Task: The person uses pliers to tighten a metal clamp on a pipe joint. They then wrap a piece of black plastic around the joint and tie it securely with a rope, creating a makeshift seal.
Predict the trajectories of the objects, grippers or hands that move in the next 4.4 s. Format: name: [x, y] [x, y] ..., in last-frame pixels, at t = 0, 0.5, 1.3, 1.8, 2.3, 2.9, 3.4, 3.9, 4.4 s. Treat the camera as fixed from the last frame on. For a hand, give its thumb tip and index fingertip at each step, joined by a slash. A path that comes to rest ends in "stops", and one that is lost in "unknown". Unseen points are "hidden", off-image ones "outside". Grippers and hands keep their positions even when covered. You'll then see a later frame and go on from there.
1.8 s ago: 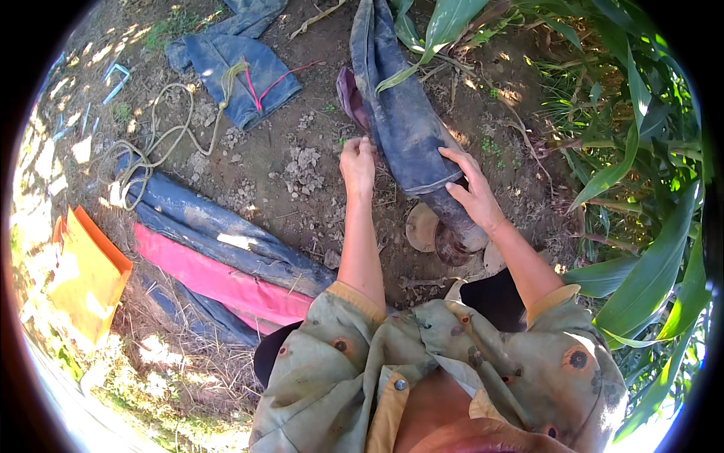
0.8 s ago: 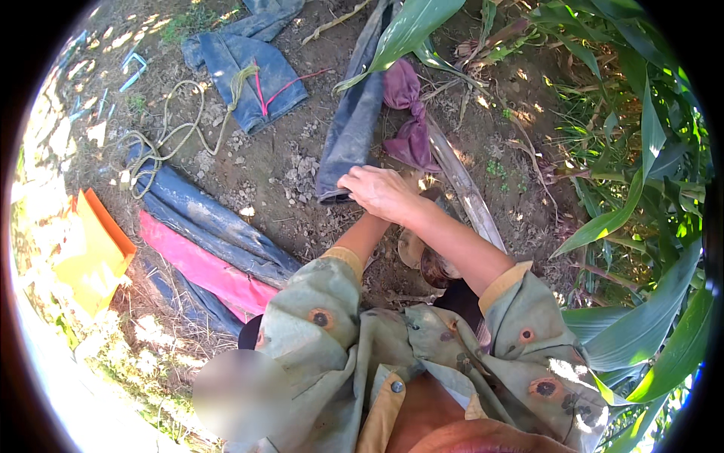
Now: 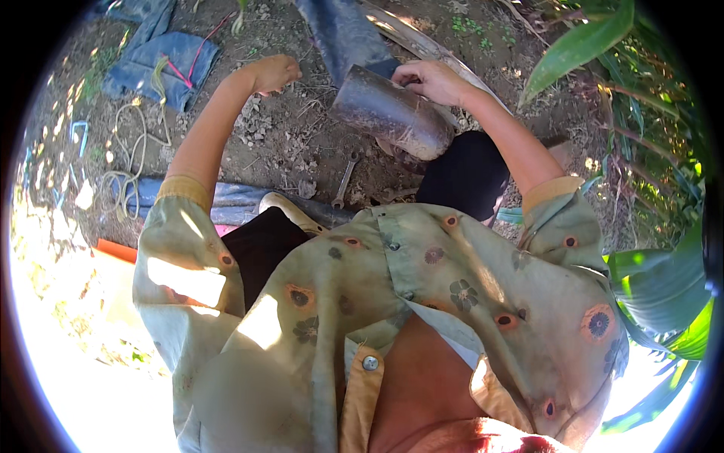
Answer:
dark blue lay-flat hose: [345, 34] [330, 37] [296, 45] [297, 12] [284, 2] [283, 6] [293, 34] [299, 55] [318, 51]
left hand: [299, 76]/[295, 76] [277, 64]/[278, 60] [271, 75]/[267, 71] outside outside [268, 1]/[275, 5] [271, 5]/[267, 7] [296, 102]/[290, 95] [344, 125]/[332, 125]
right hand: [407, 91]/[398, 84] [400, 82]/[388, 74] [355, 78]/[350, 73] [347, 101]/[348, 96] [352, 104]/[352, 98] [348, 102]/[350, 97] [351, 104]/[355, 98] [342, 72]/[338, 68] [352, 83]/[340, 82]

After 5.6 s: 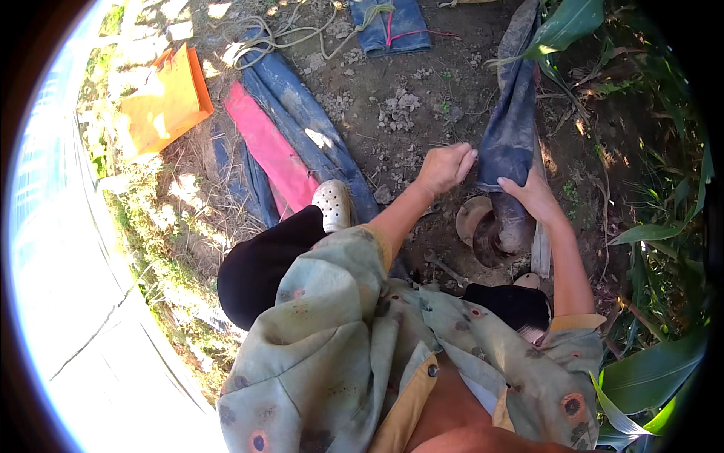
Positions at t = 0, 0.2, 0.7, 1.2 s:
dark blue lay-flat hose: [511, 119] [511, 111] [516, 107] [492, 95]
beige rope: [283, 36] [283, 36] [276, 43] [314, 78]
left hand: [467, 153]/[460, 152] [368, 66]/[364, 64] [265, 64]/[264, 64] [337, 114]/[340, 108]
right hand: [499, 183]/[523, 150] [503, 187]/[522, 158] [517, 211]/[534, 186] [514, 173]/[542, 133]

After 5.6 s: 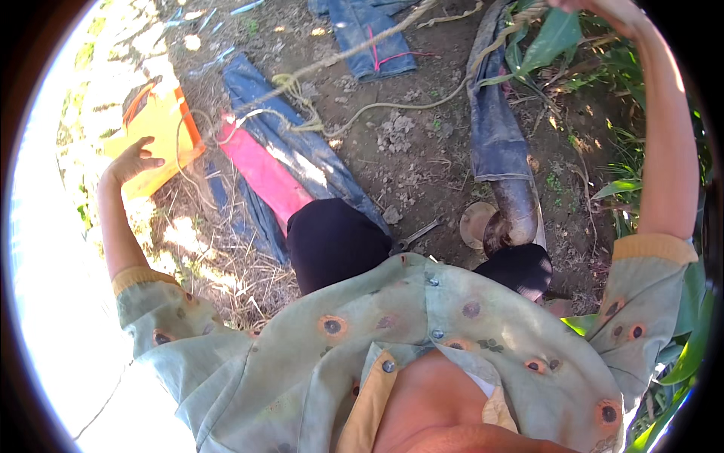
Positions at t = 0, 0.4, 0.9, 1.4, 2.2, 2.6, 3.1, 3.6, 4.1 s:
dark blue lay-flat hose: [492, 119] [492, 119] [492, 119] [492, 119] [500, 136] [505, 155] [512, 143] [511, 124] [511, 105]
beige rope: [322, 108] [369, 95] [403, 66] [400, 95] [379, 138] [412, 158] [405, 137] [343, 94] [328, 66]
left hand: [156, 161]/[147, 139] outside outside [430, 2]/outside [429, 126]/[416, 120] [478, 157]/[479, 172] [484, 190]/[479, 191] [496, 204]/[491, 193] [487, 85]/[488, 83]
right hand: outside outside outside [443, 6]/outside [513, 184]/[513, 171] [525, 202]/[519, 193] [512, 156]/[531, 154] [500, 204]/[539, 174] [496, 211]/[533, 194]

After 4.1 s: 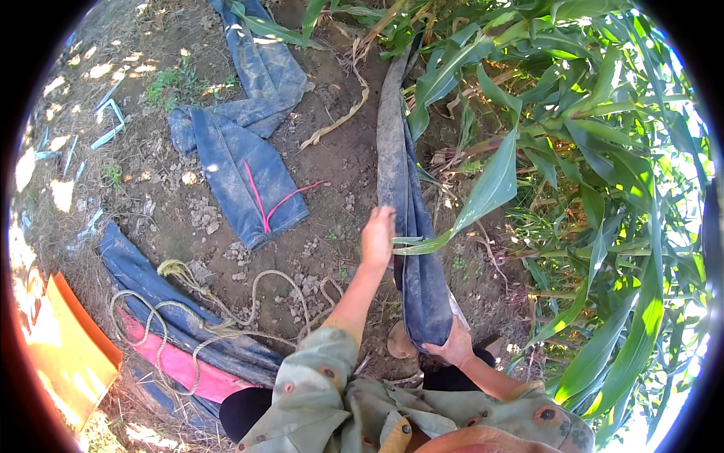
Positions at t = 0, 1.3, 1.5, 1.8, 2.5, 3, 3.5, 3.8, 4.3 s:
dark blue lay-flat hose: [413, 232] [388, 216] [375, 210] [366, 212] [370, 244] [397, 280] [420, 301] [420, 292] [420, 295]
left hand: [387, 222]/[387, 217] [362, 153]/[358, 159] [350, 161]/[358, 168] [343, 169]/[352, 172] [343, 188]/[343, 192] [373, 265]/[367, 262] [429, 324]/[417, 316] [423, 327]/[400, 323] [428, 332]/[410, 324]
right hand: [422, 346]/[450, 313] [426, 331]/[440, 306] [425, 330]/[438, 305] [425, 328]/[437, 303] [426, 327]/[437, 302] [415, 329]/[439, 291] [426, 337]/[438, 289] [434, 339]/[442, 292] [443, 319]/[436, 302]

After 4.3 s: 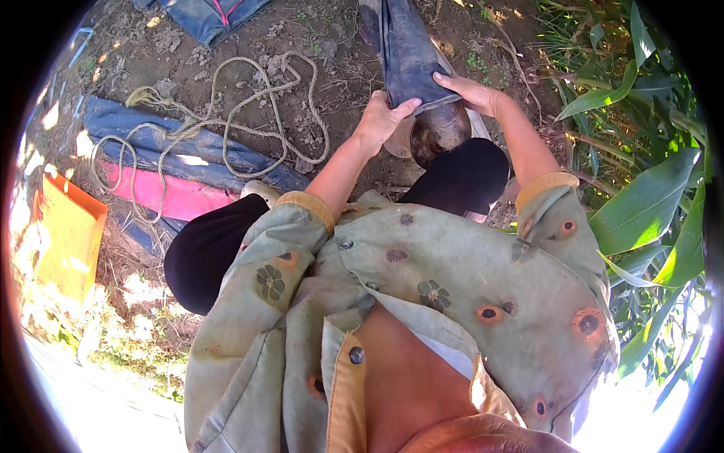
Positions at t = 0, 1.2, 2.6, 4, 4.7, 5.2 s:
beige rope: [226, 122] [226, 122] [238, 121] [261, 130] [272, 133] [276, 144]
left hand: [418, 100]/[399, 97] [416, 102]/[403, 104] [373, 111]/[373, 110] [386, 96]/[393, 98] [397, 94]/[393, 101] [404, 107]/[393, 106]
right hand: [432, 75]/[435, 75] [415, 68]/[440, 36] [406, 105]/[432, 51] [427, 80]/[424, 77] [447, 28]/[445, 29] [403, 82]/[417, 53]

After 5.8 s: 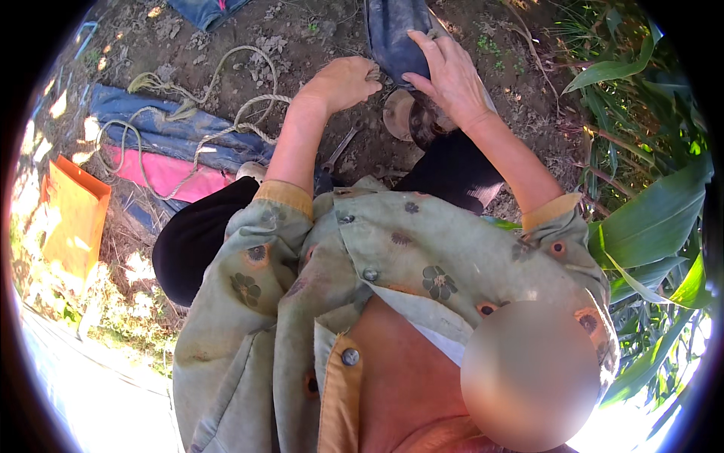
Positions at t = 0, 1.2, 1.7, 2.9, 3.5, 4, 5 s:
dark blue lay-flat hose: [396, 34] [395, 25] outside outside outside outside [403, 31]
beige rope: [243, 119] [251, 104] [278, 61] [281, 71] [280, 62] [309, 59] [319, 64]
left hand: [383, 85]/[366, 83] [397, 78]/[392, 63] [419, 46]/[410, 25] [427, 20]/[429, 17] [416, 47]/[421, 33] [351, 54]/[353, 54] [396, 72]/[401, 66]
right hand: [410, 75]/[414, 33] [418, 67]/[414, 16] [436, 48]/[412, 8] [434, 53]/[414, 15] [447, 54]/[444, 34] [458, 61]/[452, 54] [459, 45]/[451, 40]

